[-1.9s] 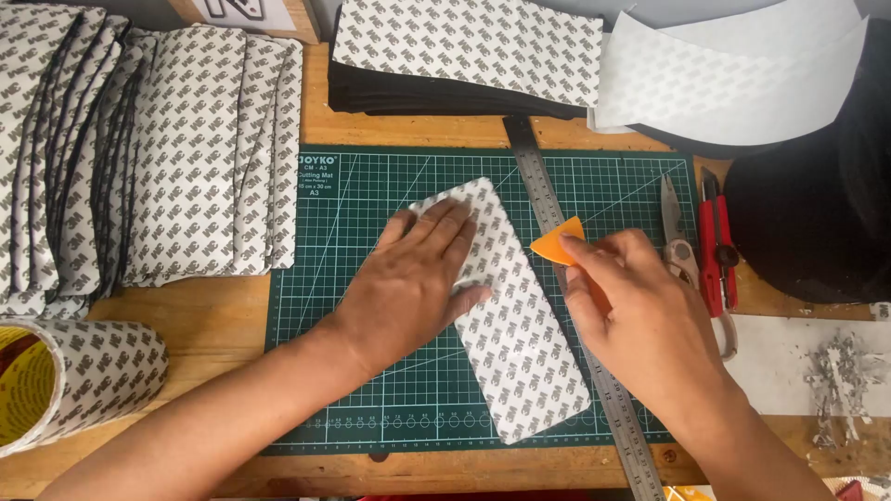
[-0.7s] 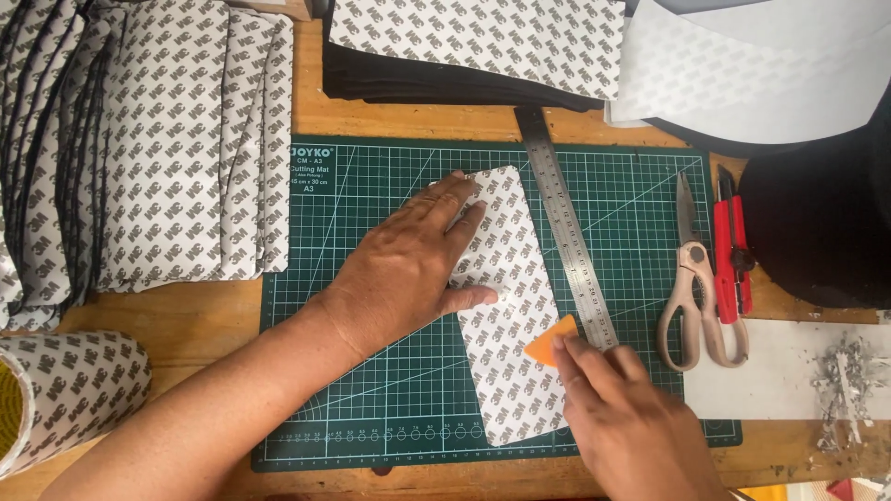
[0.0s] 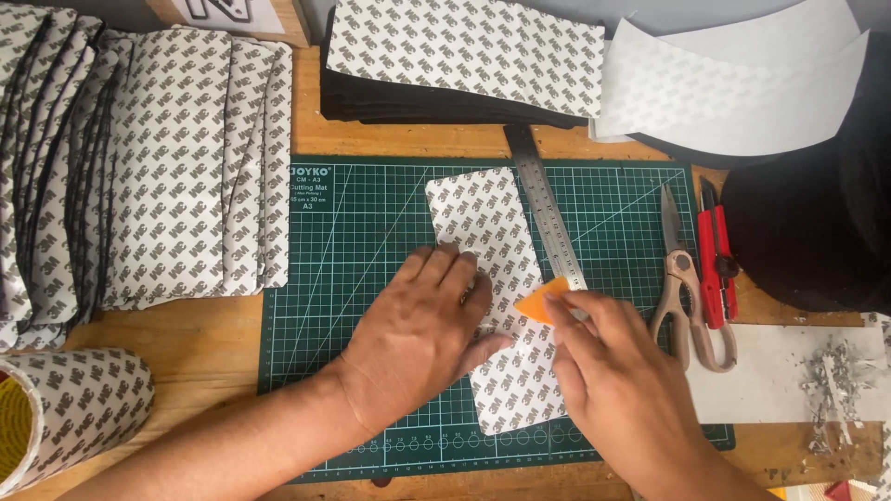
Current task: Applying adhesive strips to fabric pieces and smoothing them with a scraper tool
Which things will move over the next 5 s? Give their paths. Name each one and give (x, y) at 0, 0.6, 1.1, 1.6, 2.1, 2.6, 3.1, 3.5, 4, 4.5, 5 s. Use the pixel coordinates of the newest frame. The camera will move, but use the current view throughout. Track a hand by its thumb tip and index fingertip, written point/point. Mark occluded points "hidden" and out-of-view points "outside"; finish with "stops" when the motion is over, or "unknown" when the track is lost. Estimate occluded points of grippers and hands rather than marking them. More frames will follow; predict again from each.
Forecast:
black fabric strip with patterned adhesive backing: (501, 298) (504, 304) (496, 311) (501, 320) (500, 304) (506, 298) (495, 286) (500, 299) (514, 316) (527, 299) (491, 279)
orange plastic scraper: (543, 302) (483, 186) (461, 219) (438, 192) (480, 211) (510, 192) (485, 310) (551, 366) (678, 337) stops
left hand: (514, 343)/(482, 281) (507, 344)/(481, 277) (505, 342)/(481, 276) (502, 342)/(479, 279) (506, 344)/(480, 282) (512, 319)/(476, 286) (441, 253)/(464, 225) (469, 258)/(465, 224) (456, 225)/(459, 155) (485, 260)/(488, 195) (476, 233)/(488, 209)
right hand: (561, 350)/(549, 296) (494, 221)/(481, 186) (491, 257)/(464, 229) (476, 233)/(447, 198) (506, 251)/(479, 220) (531, 234)/(515, 192) (537, 361)/(481, 316) (582, 439)/(557, 363) (582, 299)/(605, 220) (551, 322)/(513, 273) (544, 271)/(544, 227)

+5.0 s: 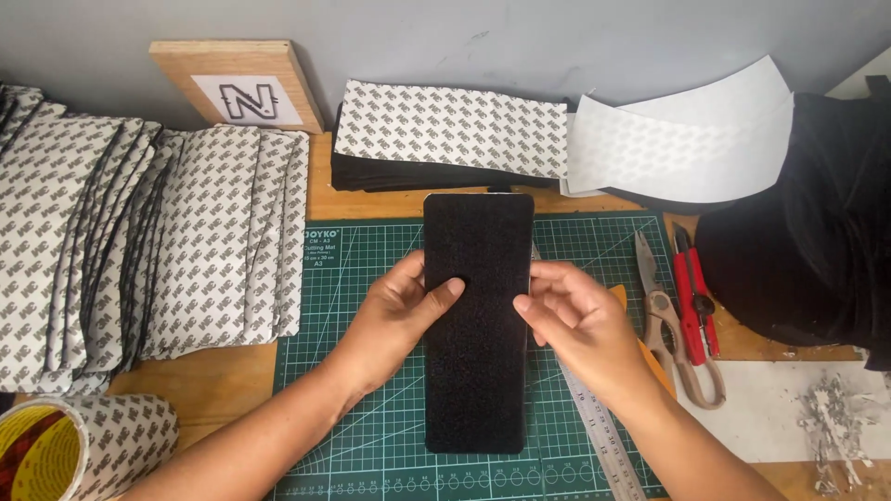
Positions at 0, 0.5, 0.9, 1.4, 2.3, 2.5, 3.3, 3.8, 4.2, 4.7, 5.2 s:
black fabric strip with patterned adhesive backing: (476, 323) (482, 326) (482, 327) (490, 346) (488, 359) (488, 359) (489, 367) (489, 371) (492, 376) (485, 390) (485, 390)
left hand: (459, 282)/(470, 261) (450, 292)/(455, 272) (455, 285)/(464, 265) (450, 296)/(459, 292) (452, 300)/(457, 304) (454, 300)/(460, 304) (451, 294)/(453, 317) (454, 295)/(452, 323) (458, 304)/(446, 336) (456, 296)/(463, 286) (453, 292)/(464, 284)
right hand: (524, 314)/(523, 275) (525, 299)/(526, 273) (526, 297)/(527, 275) (533, 296)/(530, 285) (543, 285)/(538, 283) (543, 286)/(537, 277) (544, 281)/(549, 277) (545, 285)/(550, 266) (551, 280)/(555, 274) (525, 294)/(536, 286) (526, 293)/(530, 274)

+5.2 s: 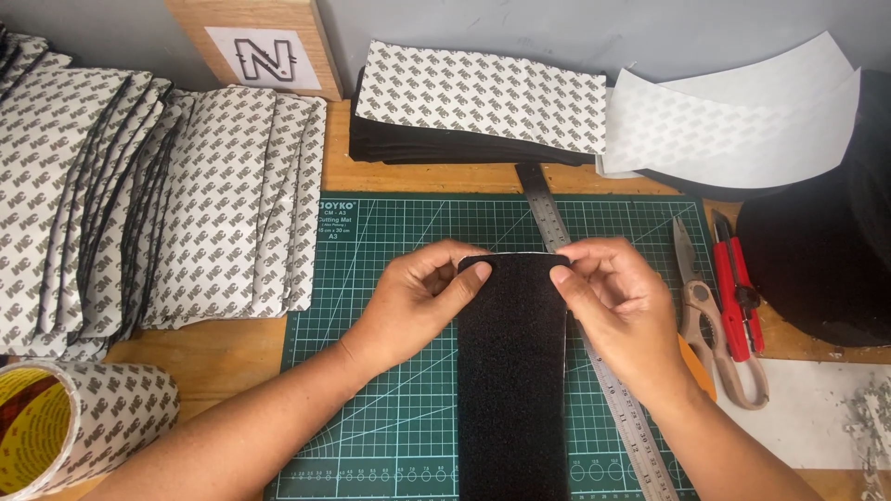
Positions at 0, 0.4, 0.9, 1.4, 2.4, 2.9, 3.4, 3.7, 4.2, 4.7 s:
black fabric strip with patterned adhesive backing: (512, 376) (512, 375) (507, 371) (507, 370) (499, 363) (501, 369) (481, 380) (454, 394) (455, 392) (460, 385)
orange plastic scraper: (695, 366) (695, 366) (695, 366) (695, 366) (695, 366) (695, 366) (634, 271) (622, 264) (629, 266) (619, 259)
left hand: (481, 269)/(492, 260) (481, 268)/(492, 255) (484, 264)/(492, 246) (477, 264)/(485, 246) (475, 266)/(463, 240) (469, 259)/(473, 243) (486, 277)/(487, 234) (497, 308)/(501, 234) (528, 376)/(509, 314) (520, 367)/(508, 305)
right hand: (560, 273)/(565, 253) (563, 269)/(564, 249) (550, 289)/(549, 284) (558, 277)/(548, 274) (613, 274)/(642, 250) (620, 290)/(645, 256) (634, 280)/(639, 271) (628, 296)/(609, 256) (621, 287)/(646, 249) (618, 282)/(639, 255)

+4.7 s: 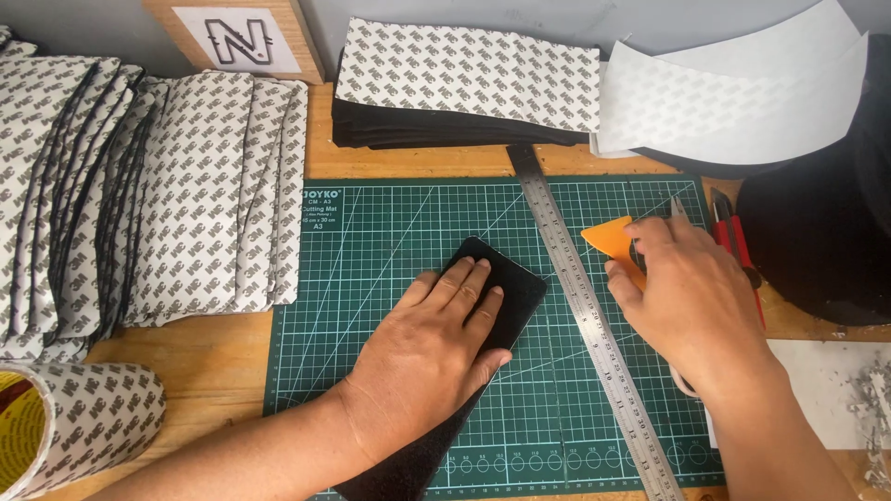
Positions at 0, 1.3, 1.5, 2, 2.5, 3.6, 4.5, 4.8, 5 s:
black fabric strip with patterned adhesive backing: (448, 376) (465, 307) (471, 314) (472, 326) (474, 329) (472, 334) (469, 339) (460, 354) (452, 358)
orange plastic scraper: (611, 241) (625, 246) (618, 242) (616, 242) (621, 241) (620, 277) (594, 257) (549, 263) (559, 269)
left hand: (510, 355)/(498, 292) (488, 318)/(465, 256) (494, 329)/(475, 265) (486, 301)/(462, 246) (480, 286)/(454, 224) (475, 288)/(458, 223) (482, 299)/(464, 242) (478, 318)/(484, 263) (478, 326)/(484, 271)
right hand: (611, 265)/(634, 236) (633, 276)/(647, 257) (630, 270)/(641, 252) (626, 270)/(635, 247) (619, 258)/(646, 204) (614, 262)/(637, 251) (599, 278)/(591, 204) (557, 287)/(545, 231) (567, 275)/(576, 202)

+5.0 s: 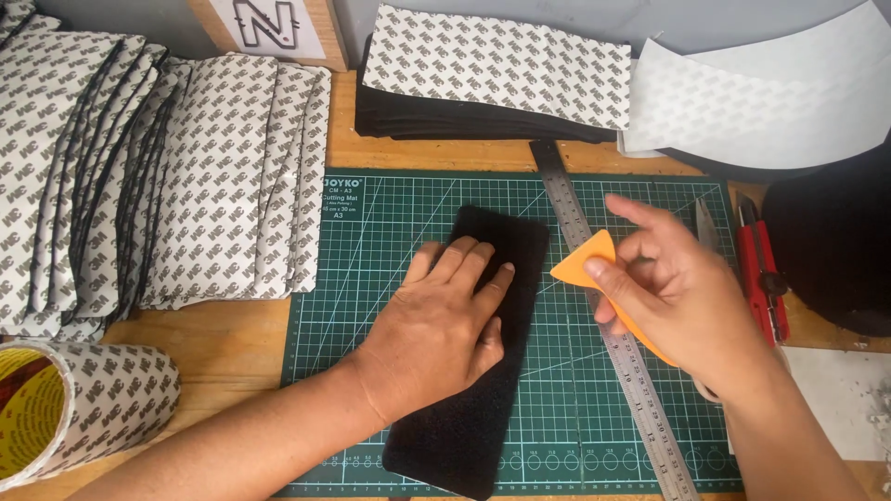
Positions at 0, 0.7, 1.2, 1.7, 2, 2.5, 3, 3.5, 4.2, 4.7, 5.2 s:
black fabric strip with patterned adhesive backing: (473, 354) (470, 357) (472, 360) (471, 359) (470, 360) (472, 361) (477, 355) (502, 328) (508, 324) (547, 293) (527, 274)
orange plastic scraper: (590, 267) (555, 258) (528, 239) (494, 221) (560, 267) (503, 236) (582, 273) (507, 249) (672, 262) (688, 283) (688, 283)
left hand: (501, 323)/(508, 268) (509, 342)/(510, 291) (498, 338)/(508, 290) (503, 343)/(504, 296) (502, 341)/(507, 287) (501, 345)/(505, 298) (515, 332)/(494, 270) (483, 293)/(473, 230) (476, 254)/(447, 172) (465, 229)/(435, 160) (502, 270)/(517, 245)
right hand: (593, 274)/(605, 201) (575, 286)/(565, 255) (547, 268)/(540, 238) (518, 250)/(508, 219) (591, 299)/(577, 263) (524, 268)/(518, 235) (603, 305)/(601, 289) (516, 285)/(522, 265) (664, 293)/(696, 287) (564, 283)/(551, 268) (590, 280)/(622, 230)

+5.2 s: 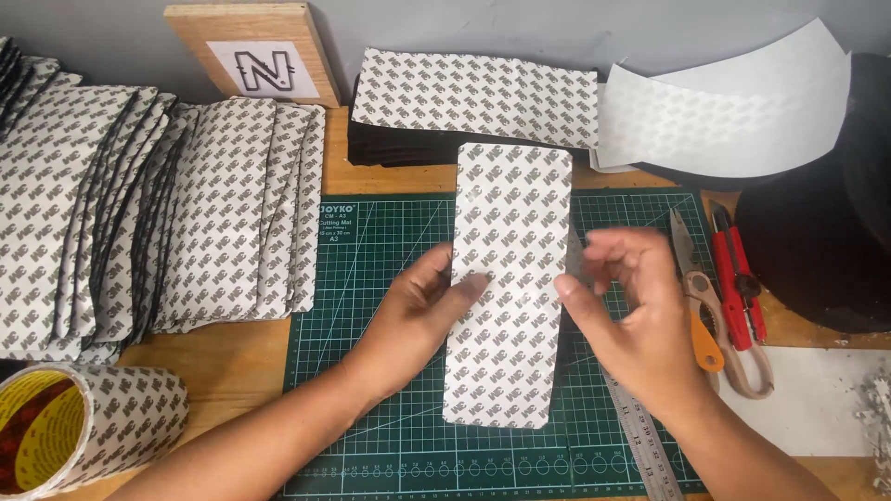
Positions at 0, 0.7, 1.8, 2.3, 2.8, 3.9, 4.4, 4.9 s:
black fabric strip with patterned adhesive backing: (507, 284) (505, 305) (501, 312) (500, 312) (502, 313) (512, 311) stops
left hand: (482, 281)/(497, 258) (476, 277)/(487, 260) (480, 277)/(493, 249) (479, 280)/(490, 246) (476, 275)/(488, 253) (458, 254)/(482, 272) (452, 252)/(487, 263) (448, 243)/(482, 265)
right hand: (565, 287)/(592, 239) (553, 290)/(547, 282) (545, 296)/(541, 284) (543, 298)/(539, 285) (543, 300)/(542, 280) (563, 278)/(547, 263) (572, 274)/(557, 257) (571, 275)/(556, 262)

